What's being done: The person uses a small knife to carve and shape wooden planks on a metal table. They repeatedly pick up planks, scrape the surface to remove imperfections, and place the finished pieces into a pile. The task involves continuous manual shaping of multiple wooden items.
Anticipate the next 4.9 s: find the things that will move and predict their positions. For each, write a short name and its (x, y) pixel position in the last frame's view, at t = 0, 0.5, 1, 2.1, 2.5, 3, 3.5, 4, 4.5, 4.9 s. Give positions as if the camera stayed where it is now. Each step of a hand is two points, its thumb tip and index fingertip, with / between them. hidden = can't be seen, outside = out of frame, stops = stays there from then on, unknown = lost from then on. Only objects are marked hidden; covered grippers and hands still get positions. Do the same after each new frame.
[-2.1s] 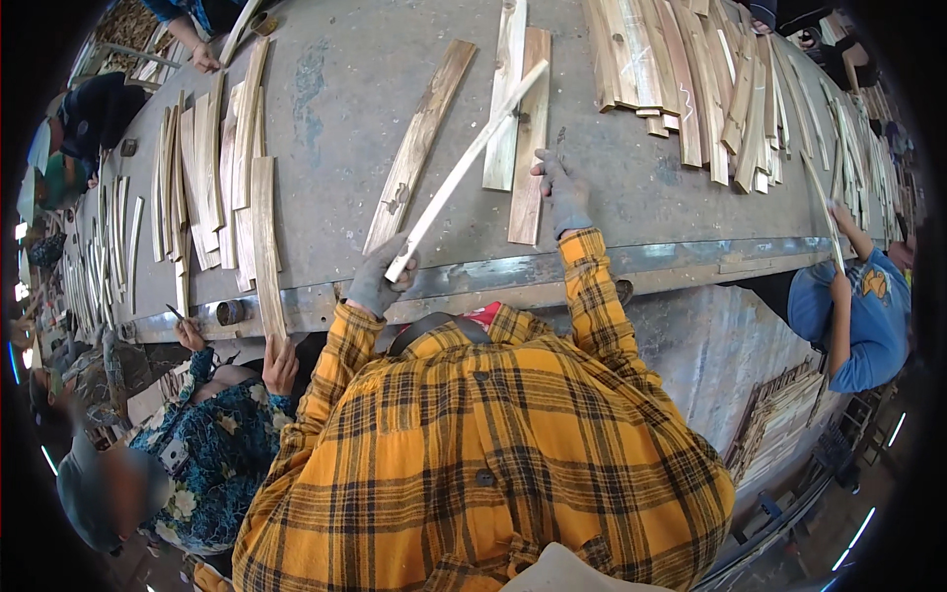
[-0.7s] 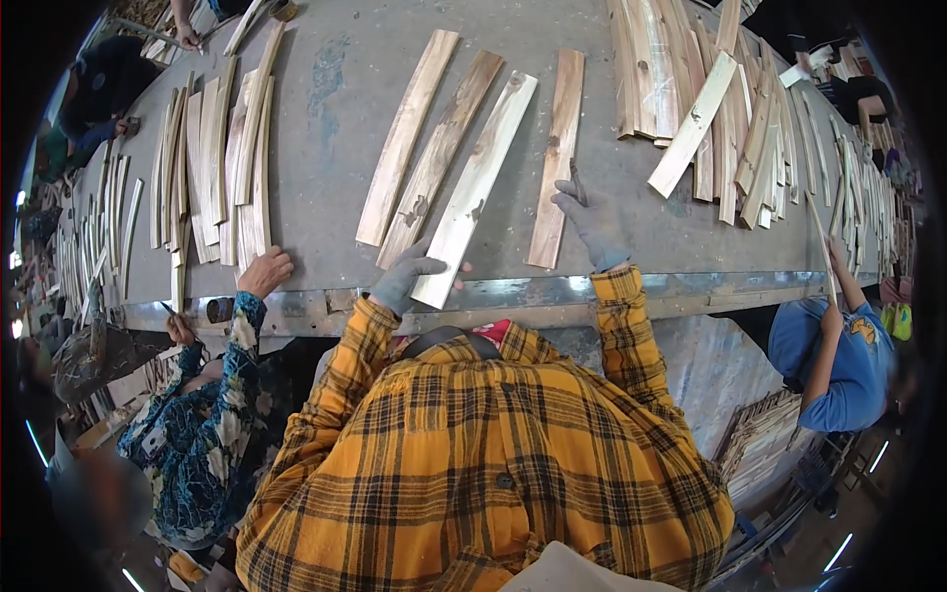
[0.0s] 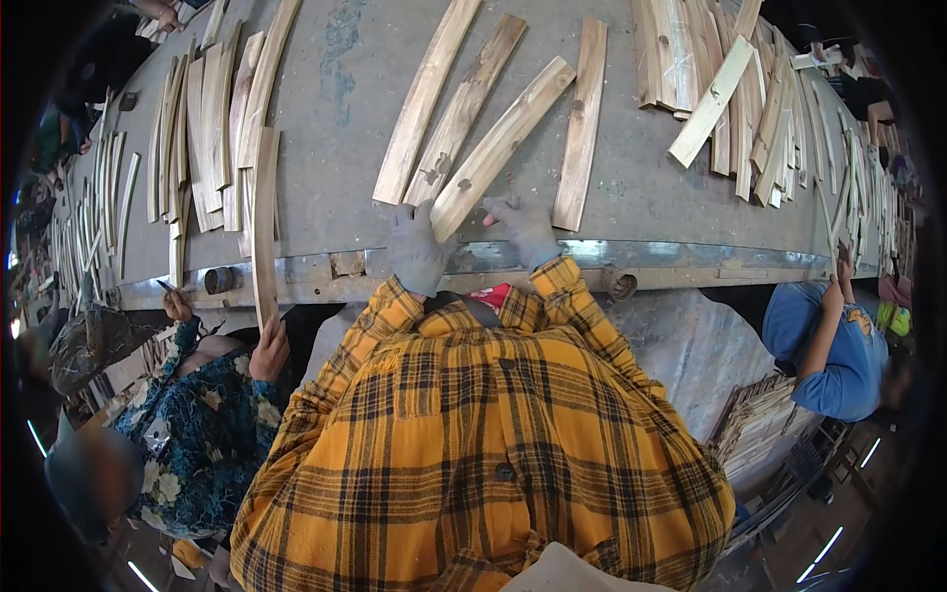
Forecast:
small knife: (512, 204) (526, 116) (547, 127) (623, 252) (598, 278) (604, 290) (579, 174) (599, 171) (588, 157) (584, 161)
pale knotted plank: (502, 144) (498, 151) (500, 150) (527, 123) (529, 133) (550, 149) (578, 134) (584, 120) (598, 122) (599, 116)
left hand: (453, 238)/(431, 204) (445, 251)/(420, 215) (444, 248)/(421, 211) (486, 194)/(491, 191) (473, 180)/(480, 184) (487, 182)/(497, 195) (500, 172)/(522, 195) (504, 167)/(529, 184) (510, 167)/(539, 185) (510, 164)/(542, 180)
right hand: (489, 203)/(489, 211) (541, 140)/(537, 116) (563, 158)/(559, 126) (629, 274)/(626, 263) (606, 285)/(608, 287) (610, 299)/(606, 294) (588, 208)/(597, 189) (598, 204)/(611, 187) (593, 191)/(607, 173) (590, 193)/(605, 176)

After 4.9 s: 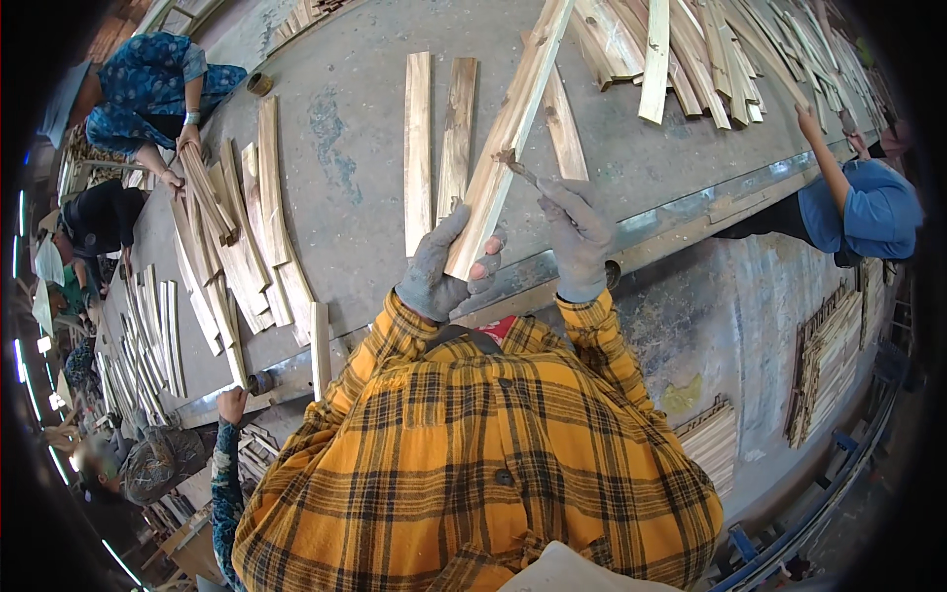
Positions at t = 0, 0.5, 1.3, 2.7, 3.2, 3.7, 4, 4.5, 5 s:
small knife: (525, 175) (534, 151) (525, 184) (531, 205) (534, 174) (537, 152) (538, 140) (510, 151) (524, 149)
pale knotted plank: (511, 130) (513, 128) (506, 142) (524, 117) (598, 74) (639, 31) stops
dark knotted plank: (457, 144) (457, 144) (457, 144) (457, 144) (457, 144) (459, 135) (442, 161) (425, 168) (441, 164)
left hand: (459, 206)/(494, 208) (460, 209)/(494, 209) (466, 223)/(480, 216) (457, 216)/(489, 221) (521, 226)/(496, 204) (485, 252)/(459, 221) (458, 280)/(424, 250) (443, 296)/(411, 252) (442, 293)/(416, 258)
right hand: (544, 201)/(547, 179) (551, 186)/(556, 162) (566, 207)/(553, 186) (529, 211)/(530, 188) (621, 149)/(618, 141) (636, 106)/(631, 100) (554, 153)/(542, 141) (529, 169)/(511, 152) (531, 167)/(516, 144)

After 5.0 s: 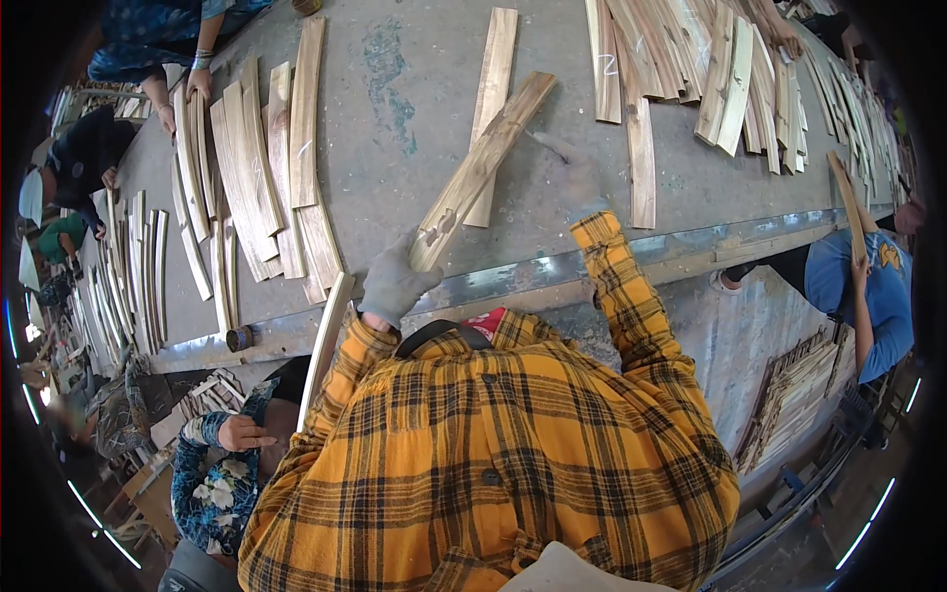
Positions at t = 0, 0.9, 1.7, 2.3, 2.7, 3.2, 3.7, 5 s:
small knife: (543, 141) (533, 157) (515, 146) (531, 195) (521, 204) (497, 246) (509, 260) (511, 133)
dark knotted plank: (481, 163) (485, 160) (487, 168) (468, 178) (475, 177) (498, 168) (488, 161) (452, 167)
left hand: (435, 271)/(414, 230) (435, 264)/(412, 220) (443, 267)/(422, 226) (413, 225)/(452, 238) (422, 218)/(462, 224) (459, 198)/(496, 217) (452, 206)/(480, 214) (414, 258)/(437, 264)
right hand: (546, 159)/(536, 133) (548, 171)/(533, 151) (530, 160)/(518, 145) (545, 216)/(539, 202) (526, 223)/(521, 212) (522, 266)/(513, 245) (529, 284)/(517, 258) (487, 139)/(491, 138)

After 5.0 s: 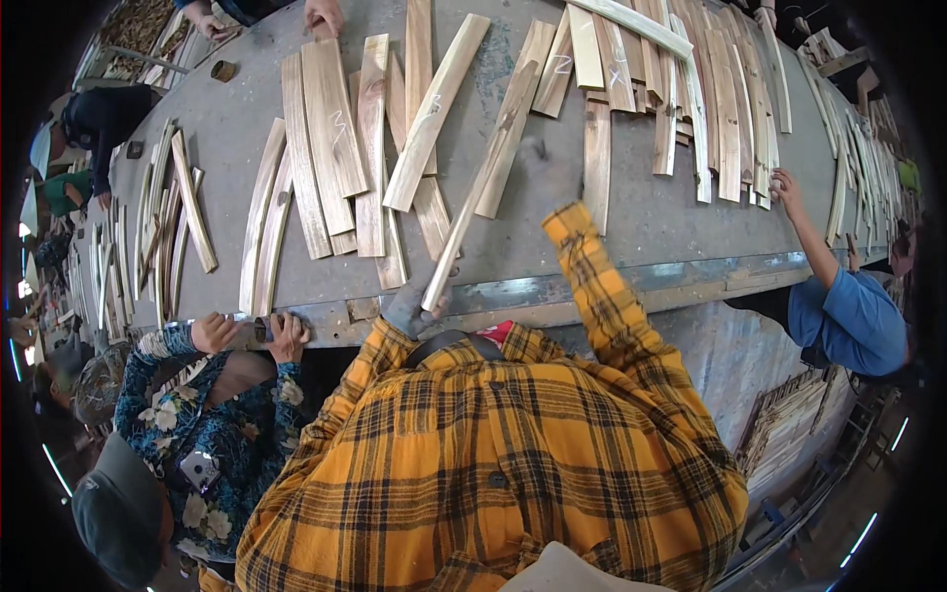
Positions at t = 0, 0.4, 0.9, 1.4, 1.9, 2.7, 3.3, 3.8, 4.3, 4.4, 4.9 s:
small knife: (539, 149) (578, 149) (628, 150) (683, 146) (732, 146) (512, 201) hidden hidden hidden hidden hidden
dark knotted plank: (479, 178) (563, 132) (709, 99) (709, 99) (709, 99) (709, 99) (709, 99) hidden hidden hidden hidden
light pinkish plank: (513, 118) (513, 118) (510, 111) (518, 152) (692, 103) (722, 128) (722, 128) hidden hidden hidden hidden
chalk-marked light plank: (434, 110) (434, 110) (434, 110) (434, 110) (441, 100) (495, 172) (597, 131) (684, 66) stops
light plank with dark patch: (371, 145) (371, 145) (371, 145) (371, 145) (371, 145) (371, 145) (371, 145) (393, 133) (406, 157) (429, 162) (491, 177)
chalk-marked tan plank: (419, 67) (419, 67) (419, 67) (419, 67) (419, 67) (419, 67) (419, 67) (419, 67) (456, 89) (475, 114) (492, 172)
left hand: (431, 263)/(453, 272) (511, 217)/(492, 204) (494, 210)/(486, 176) (488, 236)/(492, 222) (428, 197)/(408, 174) (470, 247)/(498, 248) (508, 224)/(497, 218) (431, 210)/(393, 190) (431, 229)/(444, 219) (445, 233)/(463, 223) (537, 266)/(518, 231)
right hand: (515, 153)/(518, 152) (555, 186)/(557, 175) (609, 148)/(618, 136) (525, 209)/(529, 187) (695, 161)/(697, 149) (503, 214)/(504, 185) (602, 192)/(606, 161) (602, 122)/(604, 113) (496, 145)/(494, 148) (528, 171)/(514, 178) (524, 234)/(520, 226)

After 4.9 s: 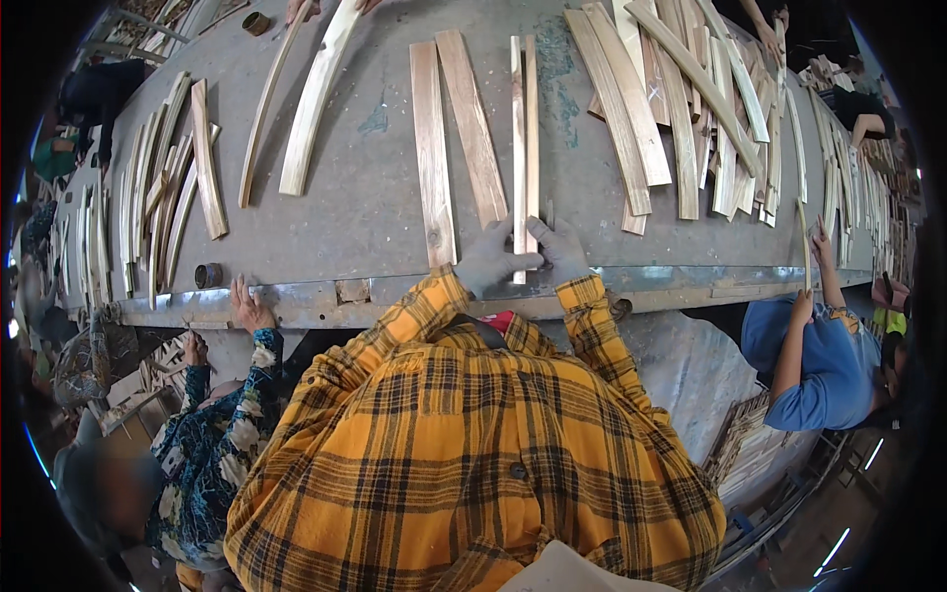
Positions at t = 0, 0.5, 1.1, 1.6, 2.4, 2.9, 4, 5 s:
small knife: hidden hidden hidden (550, 216) (519, 244) (470, 174) (664, 240) (610, 296)
light plank with dark patch: (518, 155) (699, 127) (678, 82) (678, 82) (678, 82) (678, 82) (678, 82) hidden
chalk-marked tan plank: (531, 145) (709, 122) hidden hidden hidden hidden hidden hidden
tan plank with end knot: (431, 152) (431, 152) (421, 149) (423, 155) (436, 160) (436, 160) (436, 160) (524, 203)
brown grained plank: (472, 127) (472, 127) (472, 127) (503, 149) (485, 166) (471, 179) (575, 76) (575, 76)
left hand: (539, 257)/(521, 222) (460, 260)/(408, 226) (458, 260)/(435, 241) (431, 270)/(403, 249) (483, 242)/(483, 227) (447, 269)/(453, 244) (562, 210)/(528, 165) (460, 267)/(459, 255)
right hand: (528, 224)/(524, 216) (691, 168)/(700, 167) (519, 214)/(538, 196) (528, 235)/(522, 227) (497, 261)/(495, 239) (494, 195)/(477, 173) (659, 258)/(658, 241) (614, 303)/(615, 300)

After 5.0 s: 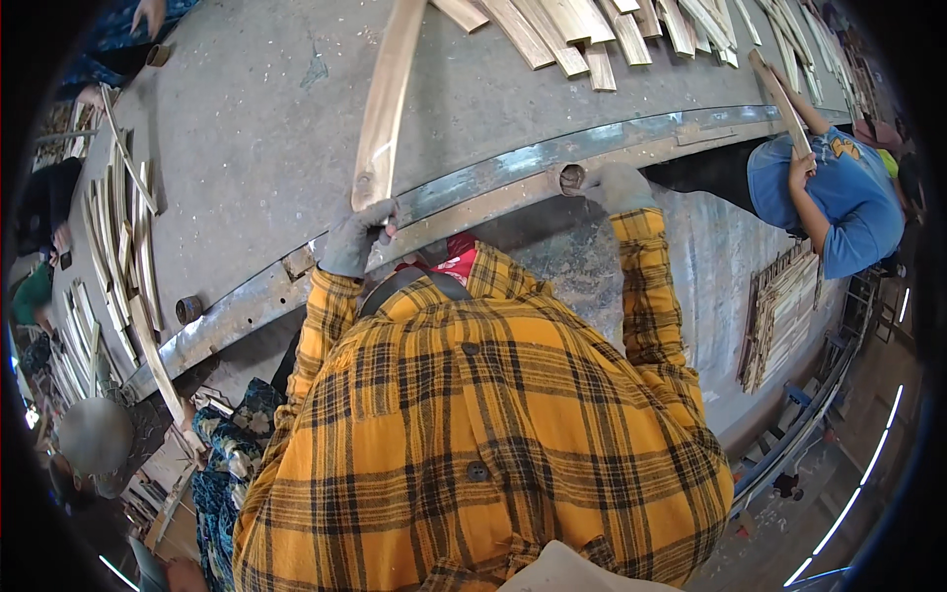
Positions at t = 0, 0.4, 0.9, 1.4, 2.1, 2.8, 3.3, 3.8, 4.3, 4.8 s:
small knife: (583, 184) (493, 157) (442, 139) (432, 124) (457, 119) (411, 124) (436, 86) hidden hidden hidden
tan plank with end knot: (383, 101) (416, 62) (423, 27) (423, 27) (384, 58) (383, 83) (409, 77) outside stops
tan plank with pale end: (155, 363) (155, 363) (155, 363) (155, 363) (155, 363) (155, 363) (155, 363) (155, 363) (155, 363) (244, 97)
left hand: (390, 205)/(388, 193) (437, 199)/(431, 169) (453, 170)/(446, 143) (443, 174)/(437, 146) (382, 188)/(358, 150) (387, 182)/(351, 155) (422, 195)/(376, 157) (391, 215)/(361, 188) (397, 219)/(378, 197) (313, 185)/(274, 176)
right hand: (590, 191)/(591, 187) (523, 171)/(513, 156) (491, 152)/(467, 131) (485, 148)/(457, 128) (470, 141)/(465, 133) (423, 139)/(414, 122) (414, 100)/(416, 101) outside (506, 18)/(530, 4) (506, 54)/(525, 37)

